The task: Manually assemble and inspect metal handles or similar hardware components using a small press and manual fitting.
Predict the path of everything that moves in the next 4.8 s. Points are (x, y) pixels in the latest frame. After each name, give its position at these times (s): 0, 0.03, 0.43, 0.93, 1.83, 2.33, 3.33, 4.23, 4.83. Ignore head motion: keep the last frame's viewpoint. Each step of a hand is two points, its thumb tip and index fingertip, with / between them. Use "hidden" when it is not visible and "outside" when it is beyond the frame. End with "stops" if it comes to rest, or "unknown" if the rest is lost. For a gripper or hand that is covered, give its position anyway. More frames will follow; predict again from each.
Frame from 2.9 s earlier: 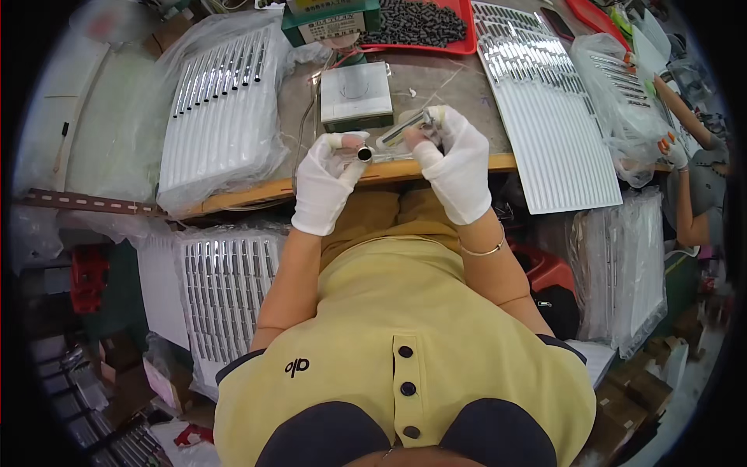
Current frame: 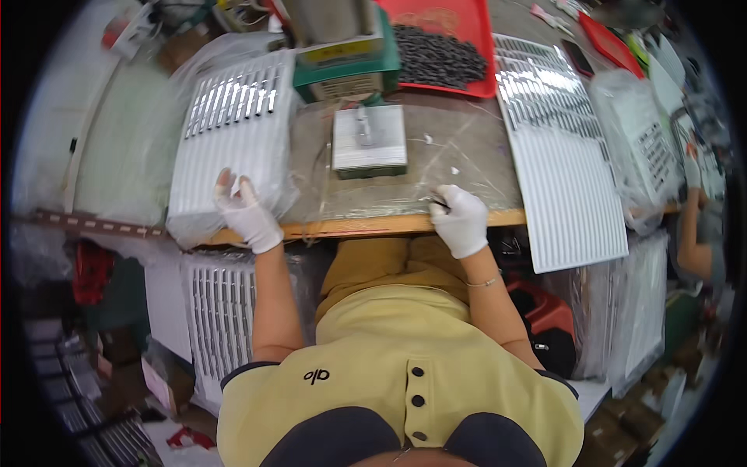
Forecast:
bagged white ribbed tray of metal tubes: (233, 140) (233, 140) (233, 140) (238, 151) (239, 194) (224, 170) (217, 157) (236, 149) (236, 149)
curved metal tweezers: (440, 203) (436, 201) (435, 194) (435, 203) (330, 201) (321, 181) (306, 147) hidden hidden
left hand: (242, 183)/(226, 177) (240, 182)/(222, 176) (233, 151)/(218, 143) (188, 190)/(175, 192) (231, 277)/(237, 275) (269, 224)/(275, 224) (179, 219)/(177, 211) (268, 218)/(263, 196) (243, 209)/(236, 195)
right hand: (431, 200)/(432, 193) (432, 201)/(433, 194) (427, 196)/(433, 191) (434, 201)/(436, 199) (318, 214)/(324, 205) (312, 99)/(320, 81) (298, 159)/(304, 143) (498, 214)/(513, 192) (601, 162)/(603, 162)

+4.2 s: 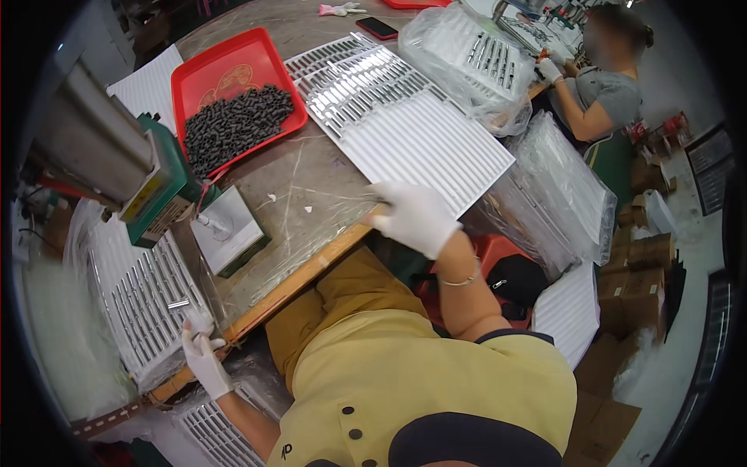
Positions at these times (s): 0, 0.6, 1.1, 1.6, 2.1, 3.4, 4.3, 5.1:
curved metal tweezers: hidden hidden hidden (297, 225) (249, 246) (262, 223) (295, 151) (264, 221)
bunch of chrome tubes: hidden hidden hidden hidden hidden (213, 280) (187, 302) (239, 263)
chrome tube: (214, 225) (214, 225) (214, 225) (214, 225) (214, 225) (209, 277) hidden hidden
chrome tube: (179, 305) (179, 305) (175, 313) (174, 307) (222, 281) (214, 225) stops
chrome insert with white tip: hidden hidden hidden (283, 242) (228, 254) hidden hidden hidden
left hand: (201, 337)/(187, 321) (179, 340)/(168, 332) (178, 317)/(168, 314) (187, 303)/(176, 300) (242, 270)/(228, 269) (218, 287)/(218, 270) (198, 303)/(186, 303) (250, 259)/(241, 251)
right hand: (368, 223)/(372, 194) (452, 106)/(456, 104) (470, 97)/(473, 99) (288, 238)/(285, 228) (235, 254)/(233, 242) (253, 240)/(251, 216) (295, 152)/(294, 146) (279, 218)/(273, 214)

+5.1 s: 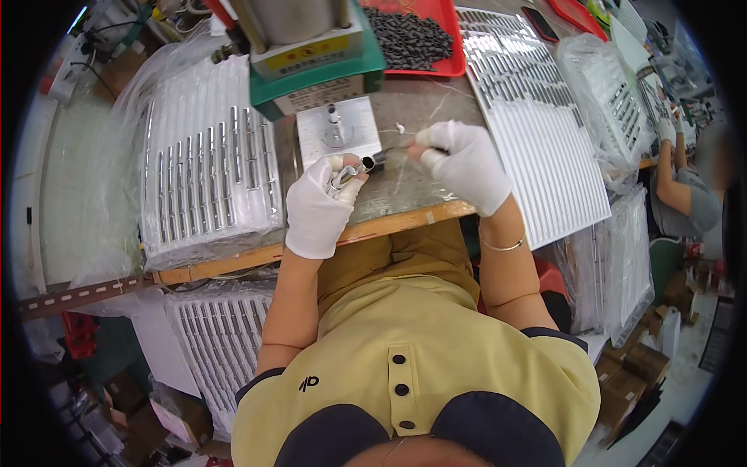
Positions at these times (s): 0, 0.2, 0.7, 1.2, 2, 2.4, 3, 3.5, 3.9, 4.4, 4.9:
curved metal tweezers: (399, 148) (405, 171) hidden hidden (407, 189) (358, 121) (396, 170) (410, 219) (573, 170) (461, 163) (485, 168)
bunch of chrome tubes: (343, 177) (371, 189) (329, 182) (329, 196) (358, 202) (317, 115) (325, 223) (368, 232) (253, 218) (270, 179) (298, 138)
chrome tube: (335, 125) (335, 125) (335, 125) (335, 125) (335, 125) (332, 154) (328, 209) hidden hidden hidden hidden
chrome tube: (365, 165) (403, 186) (368, 167) (363, 194) (376, 202) (341, 123) (339, 154) (339, 154) (339, 154) (339, 154) (329, 137)
left hand: (358, 179)/(352, 166) (380, 189)/(376, 175) (360, 175)/(351, 161) (363, 190)/(355, 174) (385, 199)/(373, 186) (323, 125)/(309, 115) (332, 232)/(330, 220) (389, 239)/(374, 231) (273, 223)/(256, 205) (284, 179)/(271, 167) (318, 139)/(295, 137)
right hand: (418, 154)/(412, 147) (422, 175)/(421, 169) (482, 102)/(498, 106) (491, 106)/(503, 108) (389, 196)/(393, 175) (348, 128)/(353, 114) (383, 187)/(386, 155) (402, 227)/(404, 210) (563, 179)/(570, 171) (453, 164)/(459, 156) (469, 169)/(475, 160)

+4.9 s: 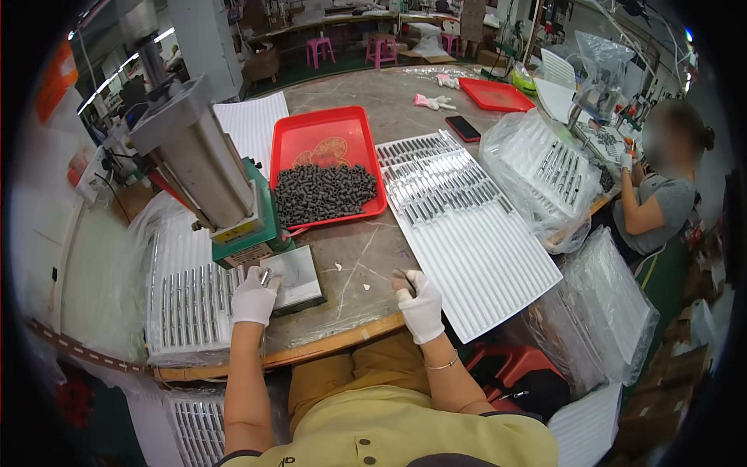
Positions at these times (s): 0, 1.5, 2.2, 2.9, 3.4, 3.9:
curved metal tweezers: (407, 283) (339, 331) (348, 359) (330, 368) (375, 306) (381, 210)
bunch of chrome tubes: (264, 278) (308, 350) (351, 386) (312, 374) (243, 318) (239, 336)
left hand: (278, 279)/(263, 277) (330, 361)/(322, 339) (354, 395)/(366, 375) (334, 388)/(331, 376) (253, 326)/(238, 318) (251, 336)/(245, 330)
right hand: (392, 287)/(397, 278) (331, 347)/(344, 316) (342, 375)/(340, 361) (327, 383)/(328, 363) (373, 312)/(372, 302) (383, 211)/(387, 209)

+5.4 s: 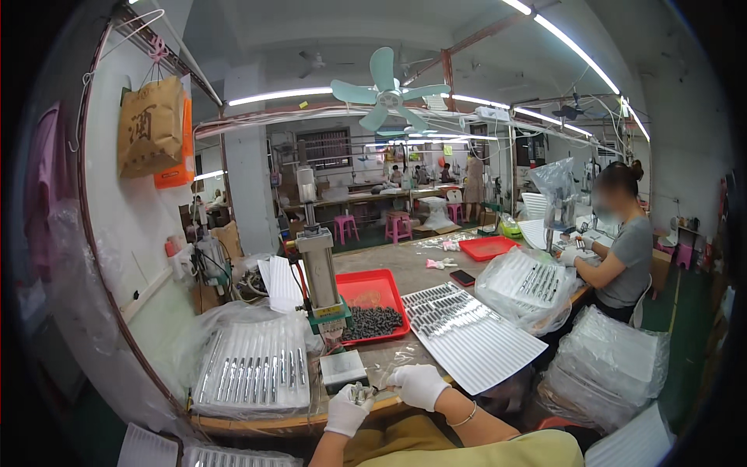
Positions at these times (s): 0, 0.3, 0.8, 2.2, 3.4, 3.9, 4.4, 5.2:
curved metal tweezers: (385, 385) (378, 371) (367, 350) (428, 326) (341, 361) (408, 359) (415, 331) (396, 334)
bunch of chrome tubes: (361, 395) (353, 390) (338, 367) (349, 374) (263, 386) (261, 396) (255, 392) (338, 377)
chrome tube: hidden hidden (349, 351) (363, 359) (340, 350) stops
left hand: (374, 395)/(366, 393) (367, 390)/(363, 385) (356, 366)/(350, 361) (373, 372)/(366, 365) (282, 382)/(277, 382) (273, 397)/(260, 397) (268, 394)/(262, 391) (352, 381)/(347, 375)
right hand: (396, 388)/(391, 385) (395, 374)/(389, 373) (381, 349)/(375, 346) (428, 329)/(432, 333) (341, 364)/(345, 355) (410, 359)/(408, 365) (412, 331)/(417, 331) (401, 334)/(402, 334)

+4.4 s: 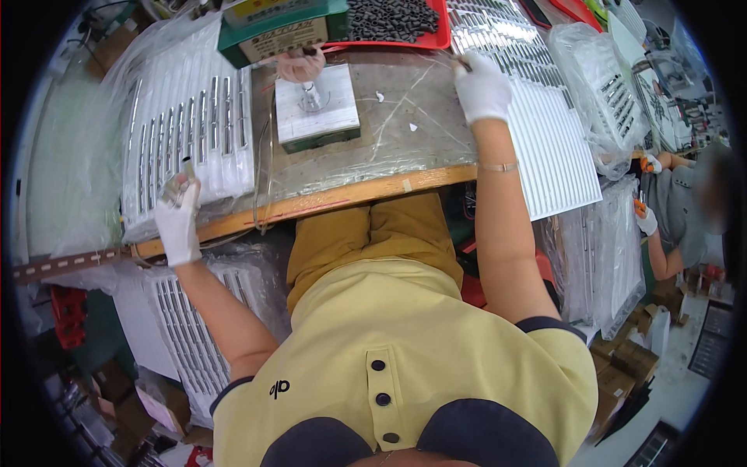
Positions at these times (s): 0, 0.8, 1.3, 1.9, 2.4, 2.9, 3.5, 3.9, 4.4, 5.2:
curved metal tweezers: (461, 62) (431, 60) (433, 140) (547, 136) (619, 142) (480, 109) (435, 174) (467, 112) (441, 138) (375, 126)
bunch of chrome tubes: (177, 189) (306, 135) (360, 157) (395, 110) (356, 133) (327, 156) (347, 165) (340, 169) (321, 159) (303, 129)
chrome insert with white tip: hidden hidden hidden hidden (605, 133) (448, 111) (413, 155) (434, 119) (398, 129) (362, 122)
left hand: (196, 184)/(189, 178) (332, 144)/(322, 131) (379, 162)/(374, 146) (418, 128)/(418, 110) (393, 142)/(393, 123) (380, 160)/(369, 146) (388, 171)/(376, 160) (386, 176)/(375, 162) (355, 163)/(347, 155) (340, 140)/(311, 118)
right hand: (456, 61)/(463, 61) (442, 64)/(441, 64) (465, 149)/(463, 142) (564, 105)/(574, 111) (599, 131)/(592, 124) (464, 123)/(437, 111) (406, 162)/(423, 149) (440, 119)/(439, 138) (395, 139)/(394, 130) (354, 139)/(359, 121)

